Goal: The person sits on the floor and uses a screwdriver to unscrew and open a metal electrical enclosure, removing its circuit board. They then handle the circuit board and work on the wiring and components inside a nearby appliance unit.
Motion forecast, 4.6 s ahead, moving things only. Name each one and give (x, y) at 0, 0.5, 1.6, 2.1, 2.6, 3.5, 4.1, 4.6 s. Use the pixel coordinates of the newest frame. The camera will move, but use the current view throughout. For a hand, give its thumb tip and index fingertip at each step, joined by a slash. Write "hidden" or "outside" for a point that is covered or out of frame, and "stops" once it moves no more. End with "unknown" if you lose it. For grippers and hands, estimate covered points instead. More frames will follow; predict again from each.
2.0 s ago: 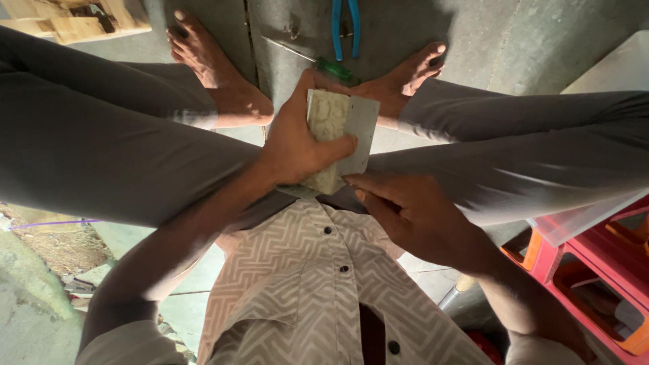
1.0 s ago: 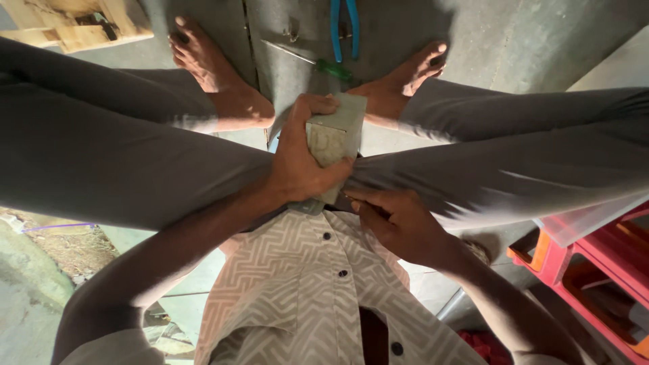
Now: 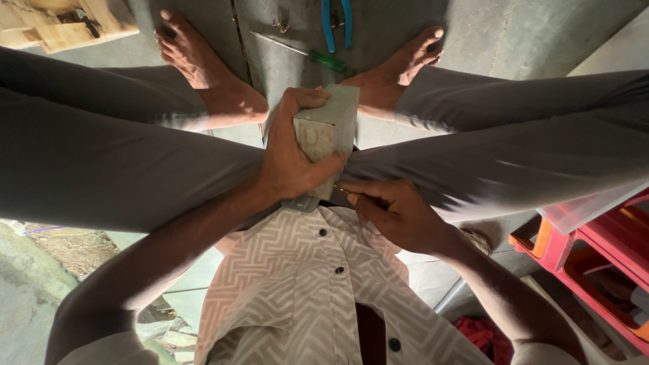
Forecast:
gray metal enclosure: (326, 140) (324, 142) (323, 142) (325, 139) (326, 139) (324, 140) (326, 132) (319, 84)
yellow-handled screwdriver: (343, 190) (341, 191) (343, 190) (344, 191) (345, 192) (343, 191) (374, 150) outside
left hand: (338, 152)/(318, 101) (335, 153)/(317, 103) (336, 150)/(318, 101) (337, 152)/(318, 104) (337, 153)/(317, 102) (335, 151)/(316, 104) (336, 139)/(314, 91) (334, 54)/(293, 0)
right hand: (359, 202)/(340, 184) (350, 200)/(337, 186) (352, 202)/(335, 184) (350, 199)/(335, 193) (351, 199)/(335, 195) (350, 197)/(335, 194) (369, 163)/(367, 155) (352, 16)/outside

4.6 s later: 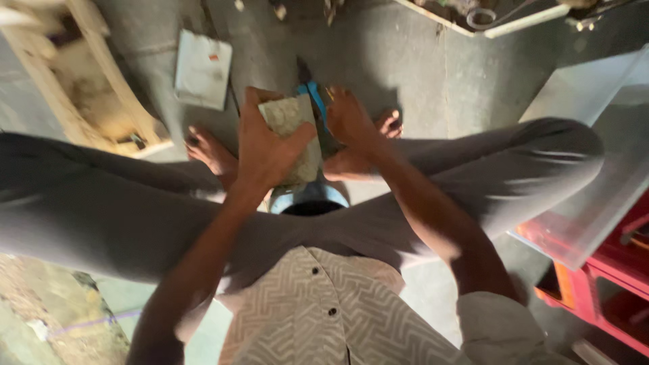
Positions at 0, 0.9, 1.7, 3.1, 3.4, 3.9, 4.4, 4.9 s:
gray metal enclosure: (292, 140) (332, 113) (312, 130) (295, 127) stops
green circuit board: hidden (326, 106) (286, 105) (296, 78) (294, 29) outside outside outside
wire harness with white connectors: hidden outside outside outside outside outside outside (307, 7)
left hand: (308, 126)/(275, 98) (314, 101)/(296, 86) (285, 88)/(263, 77) (275, 103)/(300, 67) (265, 15)/outside outside outside outside
right hand: (327, 108)/(328, 87) (354, 77)/(323, 91) (324, 93)/(308, 104) (309, 36)/(292, 37) outside outside outside (272, 10)/outside

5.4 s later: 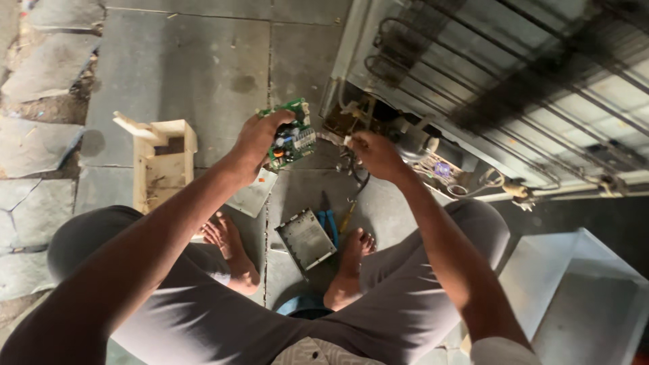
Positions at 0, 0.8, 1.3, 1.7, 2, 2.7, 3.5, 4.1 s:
green circuit board: (288, 133) (286, 120) (295, 115) (289, 117) (285, 127) (308, 121) (318, 120) (319, 121)
wire harness with white connectors: (353, 165) (331, 160) (335, 157) (337, 157) (337, 160) (337, 160) (342, 157) (342, 157)
left hand: (291, 113)/(296, 121) (283, 109)/(285, 104) (276, 104)/(279, 104) (269, 102)/(277, 104) (287, 117)/(289, 116) (315, 115)/(313, 120) (324, 109)/(321, 113) (324, 112)/(324, 113)
right hand: (348, 144)/(351, 145) (323, 136)/(325, 142) (332, 124)/(327, 130) (333, 124)/(329, 130) (328, 136)/(329, 135) (335, 143)/(328, 136) (342, 138)/(335, 135) (343, 138)/(335, 134)

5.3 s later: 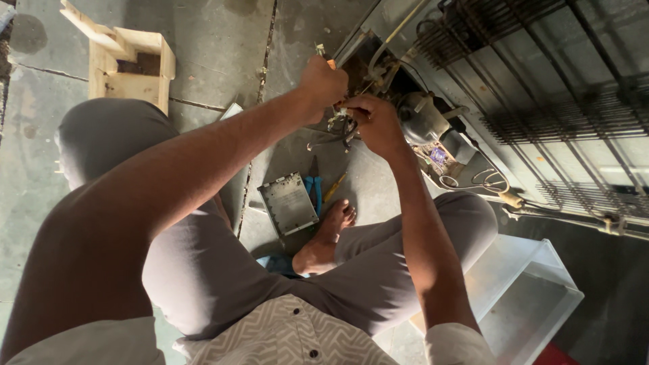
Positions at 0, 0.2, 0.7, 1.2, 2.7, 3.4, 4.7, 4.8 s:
left hand: (341, 74)/(337, 75) (341, 75)/(337, 75) (342, 76)/(337, 75) (345, 76)/(341, 78) (337, 67)/(338, 75) (324, 97)/(326, 83) (328, 87)/(341, 75) (329, 74)/(339, 68)
right hand: (351, 112)/(343, 106) (352, 111)/(344, 106) (351, 113)/(343, 109) (350, 114)/(347, 107) (339, 114)/(345, 100) (339, 124)/(347, 95) (327, 121)/(340, 115) (329, 122)/(340, 116)

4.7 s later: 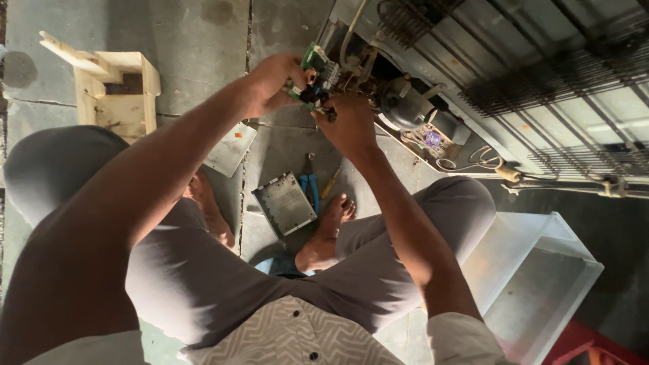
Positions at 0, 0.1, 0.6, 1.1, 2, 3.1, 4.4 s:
green circuit board: (315, 79) (311, 79) (302, 83) (295, 77) (322, 83) (314, 94) (310, 96)
wire harness with white connectors: (330, 114) (327, 114) (322, 115) (338, 123) stops
left hand: (308, 82)/(320, 68) (307, 68)/(316, 61) (309, 72)/(299, 68) (300, 70)/(285, 58) (328, 94)/(319, 69) (304, 90)/(304, 78) (298, 93)/(298, 84)
right hand: (313, 116)/(325, 109) (315, 117)/(326, 110) (317, 118)/(321, 113) (327, 98)/(333, 91) (335, 89)/(342, 73) (350, 79)/(349, 66) (341, 86)/(340, 73)

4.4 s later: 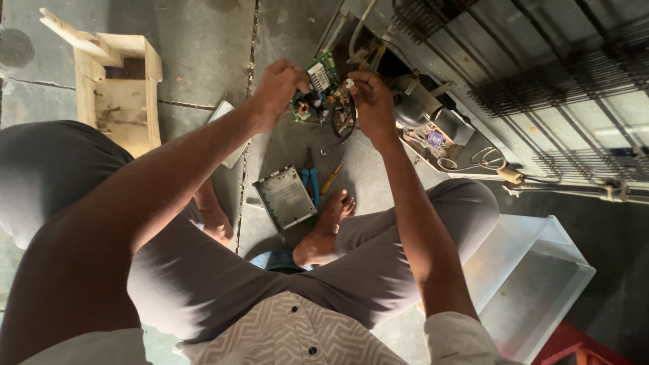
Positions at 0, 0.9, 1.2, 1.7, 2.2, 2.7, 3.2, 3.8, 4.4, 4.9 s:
green circuit board: (315, 89) (321, 91) (320, 90) (306, 73) (308, 81) (309, 94) (316, 111) (316, 106) (326, 93) (333, 88)
wire harness with white connectors: (344, 114) (350, 126) (349, 127) (341, 121) (339, 125) (332, 122) (330, 125) (330, 124) (346, 123) (339, 120)
left hand: (304, 86)/(303, 77) (308, 85)/(309, 77) (308, 86)/(307, 80) (304, 72)/(296, 61) (309, 61)/(298, 64) (312, 77)/(311, 90) (317, 90)/(318, 103) (318, 91)/(316, 104) (324, 102)/(326, 86) (314, 104)/(321, 81)
right hand: (347, 81)/(347, 68) (361, 107)/(354, 88) (358, 110)/(353, 92) (335, 105)/(333, 89) (331, 107)/(331, 93) (335, 109)/(326, 100) (331, 116)/(327, 107) (330, 115)/(327, 107) (339, 90)/(340, 77) (329, 94)/(344, 95)

